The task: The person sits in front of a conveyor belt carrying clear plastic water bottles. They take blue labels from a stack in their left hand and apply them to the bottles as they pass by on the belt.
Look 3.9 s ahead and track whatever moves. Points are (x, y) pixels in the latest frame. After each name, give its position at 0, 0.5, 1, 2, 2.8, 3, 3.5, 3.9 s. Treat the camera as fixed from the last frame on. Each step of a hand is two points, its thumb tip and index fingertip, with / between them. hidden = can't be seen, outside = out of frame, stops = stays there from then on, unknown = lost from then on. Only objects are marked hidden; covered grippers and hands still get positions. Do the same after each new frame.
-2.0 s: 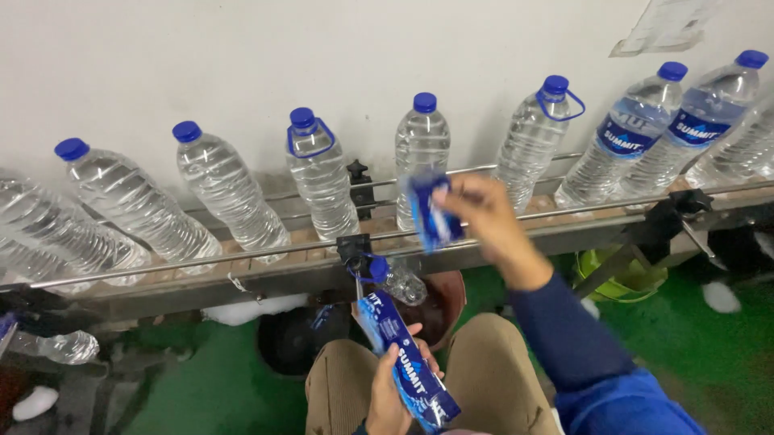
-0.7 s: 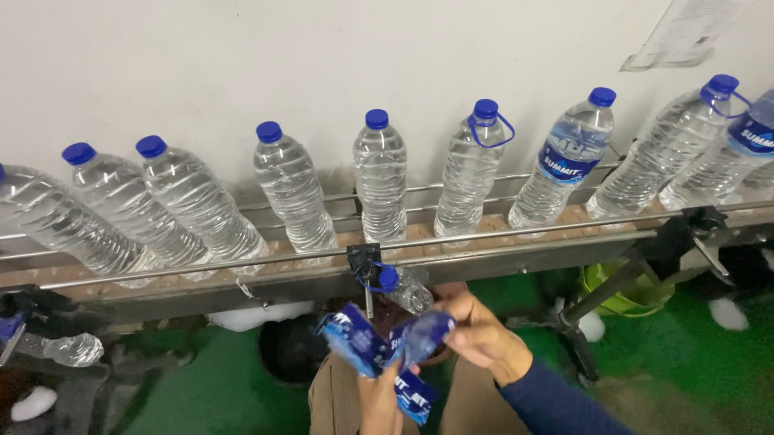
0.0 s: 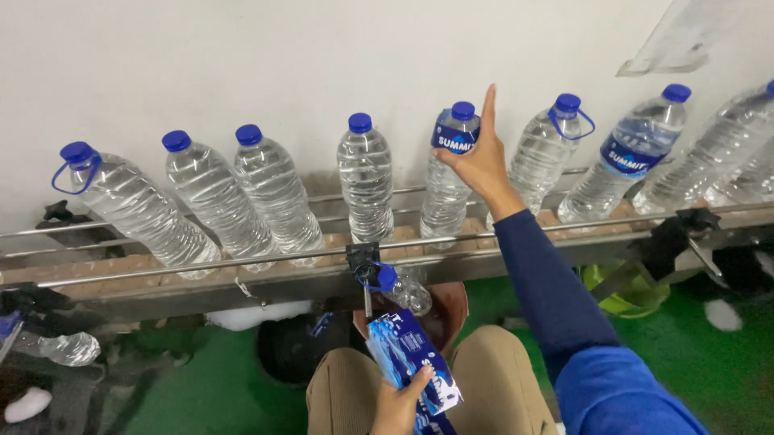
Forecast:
stack of blue labels: (412, 365) (387, 357) (438, 371) (407, 355) (449, 359) (441, 359) (417, 353) (420, 353)
blue Summit label: (456, 135) (763, 136) stops
blue Summit label: hidden (408, 333) (521, 100) (682, 150) stops
blue Summit label: hidden hidden hidden (486, 340) (597, 125) (605, 147) (708, 147) (708, 147)
blue Summit label: hidden hidden hidden hidden hidden hidden (463, 353) (469, 311)
left hand: (427, 366)/(414, 355) (414, 353)/(389, 341) (442, 365)/(457, 356) (435, 339)/(410, 320) (464, 363)/(443, 350) (460, 360)/(435, 347) (451, 351)/(428, 336) (430, 342)/(432, 335)
right hand: (435, 157)/(496, 90) (426, 337)/(426, 284) (486, 118)/(498, 113) (460, 347)/(454, 328) (564, 139)/(611, 86) (563, 158)/(656, 112) (459, 364)/(455, 308) (480, 297)/(480, 303)

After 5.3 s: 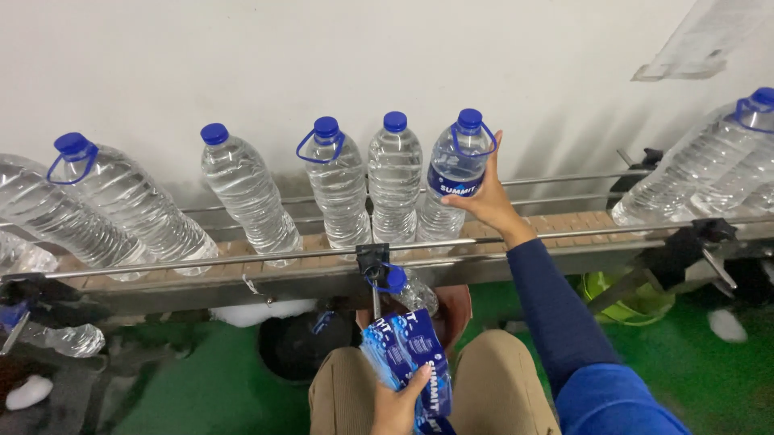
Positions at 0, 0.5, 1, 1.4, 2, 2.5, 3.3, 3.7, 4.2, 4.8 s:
stack of blue labels: (411, 366) (405, 355) (435, 370) (432, 372) (407, 360) (444, 374) (430, 372) (413, 365) (439, 372) (440, 372)
blue Summit label: (455, 179) outside outside outside outside outside outside outside hidden hidden
blue Summit label: hidden (467, 313) (517, 129) (556, 169) outside stops
blue Summit label: hidden hidden hidden hidden (509, 325) (524, 121) (622, 149) outside stops
blue Summit label: hidden hidden hidden hidden hidden hidden hidden hidden (610, 137) (602, 151)
left hand: (426, 363)/(406, 346) (417, 344)/(407, 329) (450, 371)/(449, 365) (452, 366)/(427, 349) (425, 349)/(413, 338) (460, 379)/(468, 371) (454, 369)/(426, 353) (444, 359)/(411, 339) (441, 369)/(459, 357) (459, 373)/(444, 359)
right hand: (441, 201)/(503, 137) (480, 299)/(460, 295) (488, 134)/(517, 85) (521, 176)/(612, 145) (488, 328)/(485, 332) (499, 136)/(529, 82) (583, 156)/(683, 122) (485, 314)/(509, 252) (552, 146)/(555, 147) (555, 158)/(660, 120)

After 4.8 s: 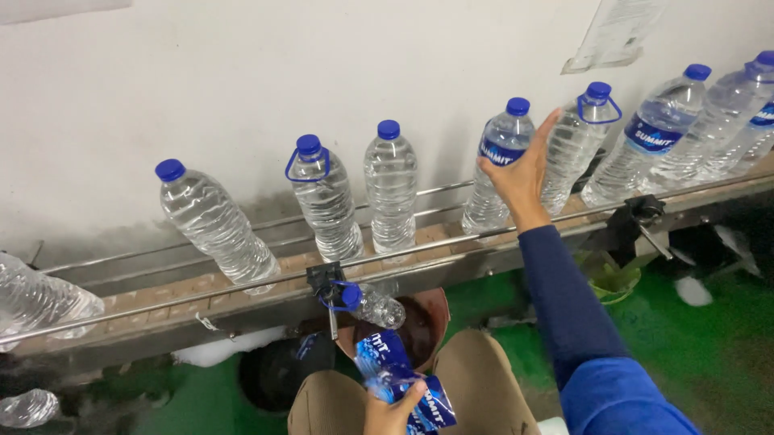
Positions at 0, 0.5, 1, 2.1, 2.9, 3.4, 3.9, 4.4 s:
stack of blue labels: (403, 381) (363, 374) (424, 379) (405, 371) (418, 368) (424, 367) (400, 368) (409, 374)
blue Summit label: (503, 147) outside outside outside outside outside hidden hidden
blue Summit label: hidden (408, 362) (521, 109) (600, 138) (702, 116) stops
blue Summit label: hidden hidden hidden hidden (541, 164) (583, 99) (643, 127) (643, 127)
left hand: (420, 379)/(407, 367) (390, 369)/(374, 358) (429, 385)/(446, 373) (423, 368)/(397, 358) (417, 362)/(437, 353) (437, 377)/(421, 362) (427, 365)/(399, 350) (406, 363)/(426, 353)
right hand: (481, 155)/(564, 109) (413, 377)/(410, 356) (503, 103)/(516, 94) (574, 140)/(653, 109) (520, 169)/(529, 175) (551, 115)/(624, 67) (510, 212)/(565, 172) (481, 183)/(483, 186)

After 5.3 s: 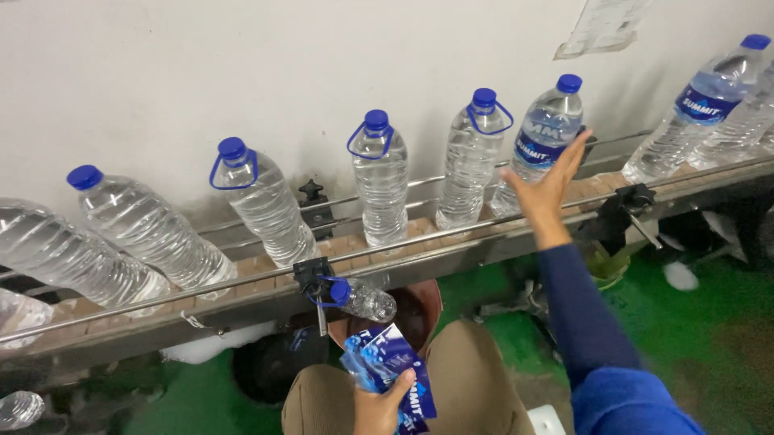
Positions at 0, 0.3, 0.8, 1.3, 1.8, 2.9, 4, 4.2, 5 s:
stack of blue labels: (391, 375) (335, 376) (380, 383) (385, 377) (378, 370) (387, 371) (398, 366) (393, 365) (419, 373)
blue Summit label: (539, 146) (573, 144) (573, 144) (573, 144) (573, 144) hidden hidden hidden hidden
blue Summit label: hidden (357, 369) (456, 111) (517, 117) outside stops
blue Summit label: hidden hidden hidden hidden hidden (473, 120) (578, 126) (603, 142) (712, 114)
left hand: (410, 368)/(383, 353) (361, 354)/(331, 342) (380, 382)/(397, 363) (403, 373)/(383, 363) (395, 361)/(367, 345) (403, 372)/(389, 362) (414, 366)/(391, 351) (412, 361)/(383, 346) (424, 370)/(438, 359)
right hand: (496, 177)/(579, 141) (390, 368)/(385, 362) (464, 126)/(473, 111) (506, 133)/(575, 71) (441, 278)/(456, 232) (468, 119)/(509, 65) (552, 140)/(640, 98) (554, 168)/(648, 131) (491, 124)/(508, 95)

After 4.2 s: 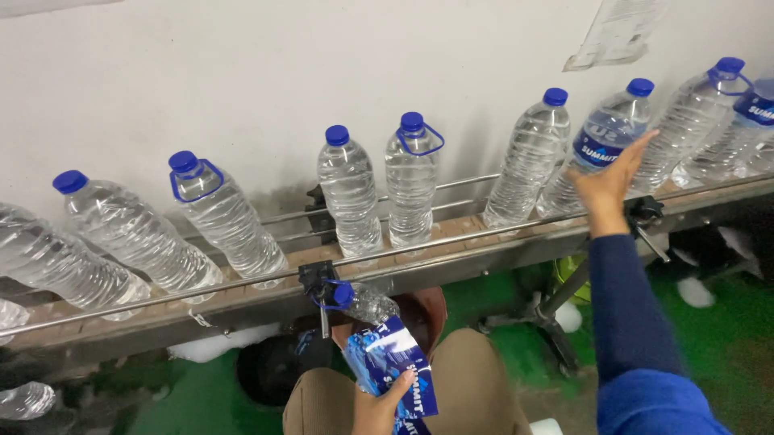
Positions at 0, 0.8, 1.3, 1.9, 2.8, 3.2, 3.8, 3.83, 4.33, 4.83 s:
stack of blue labels: (391, 369) (417, 377) (405, 370) (380, 361) (427, 371) (415, 365) (400, 376) (400, 376) (357, 399) outside
blue Summit label: (600, 149) (699, 121) (699, 121) (699, 121) hidden hidden hidden hidden hidden hidden
blue Summit label: hidden (507, 117) (541, 123) (704, 116) (704, 116) (704, 116) hidden hidden hidden hidden
blue Summit label: hidden hidden hidden (433, 347) (632, 101) (662, 104) (718, 105) (722, 104) hidden hidden
blue Summit label: hidden hidden hidden hidden hidden hidden hidden hidden (387, 396) (356, 391)
left hand: (409, 365)/(382, 350) (422, 375)/(436, 364) (422, 372)/(399, 361) (406, 350)/(381, 339) (442, 368)/(419, 351) (431, 388)/(411, 360) (414, 374)/(390, 370) (413, 373)/(389, 372) (383, 393)/(376, 384) outside/(391, 428)
right hand: (554, 174)/(647, 137) (489, 130)/(506, 102) (515, 132)/(607, 91) (450, 355)/(446, 350) (603, 104)/(703, 63) (632, 113)/(726, 87) (683, 120)/(745, 113) (692, 120)/(756, 122) (394, 396)/(394, 376) (365, 370)/(369, 377)

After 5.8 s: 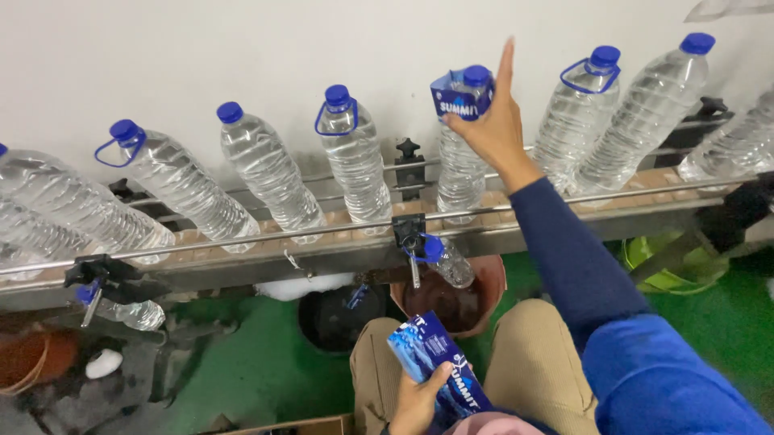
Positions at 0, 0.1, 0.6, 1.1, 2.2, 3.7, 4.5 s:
stack of blue labels: (438, 365) (435, 364) (386, 344) (422, 362) (397, 325) (423, 315) (458, 340)
blue Summit label: (461, 98) (486, 118) (536, 132) (536, 132) (536, 132) hidden hidden
blue Summit label: hidden hidden (412, 332) (419, 103) (509, 130) stops
blue Summit label: hidden hidden hidden hidden (423, 312) (447, 246) (558, 77)
left hand: (448, 361)/(440, 347) (447, 358)/(433, 342) (424, 331)/(411, 324) (418, 346)/(439, 331) (425, 313)/(403, 302) (430, 295)/(432, 284) (471, 323)/(451, 308)
right hand: (442, 118)/(515, 43) (456, 131)/(541, 71) (421, 341)/(424, 317) (410, 95)/(412, 99) (434, 313)/(434, 289) (470, 231)/(482, 233) (538, 96)/(629, 21)

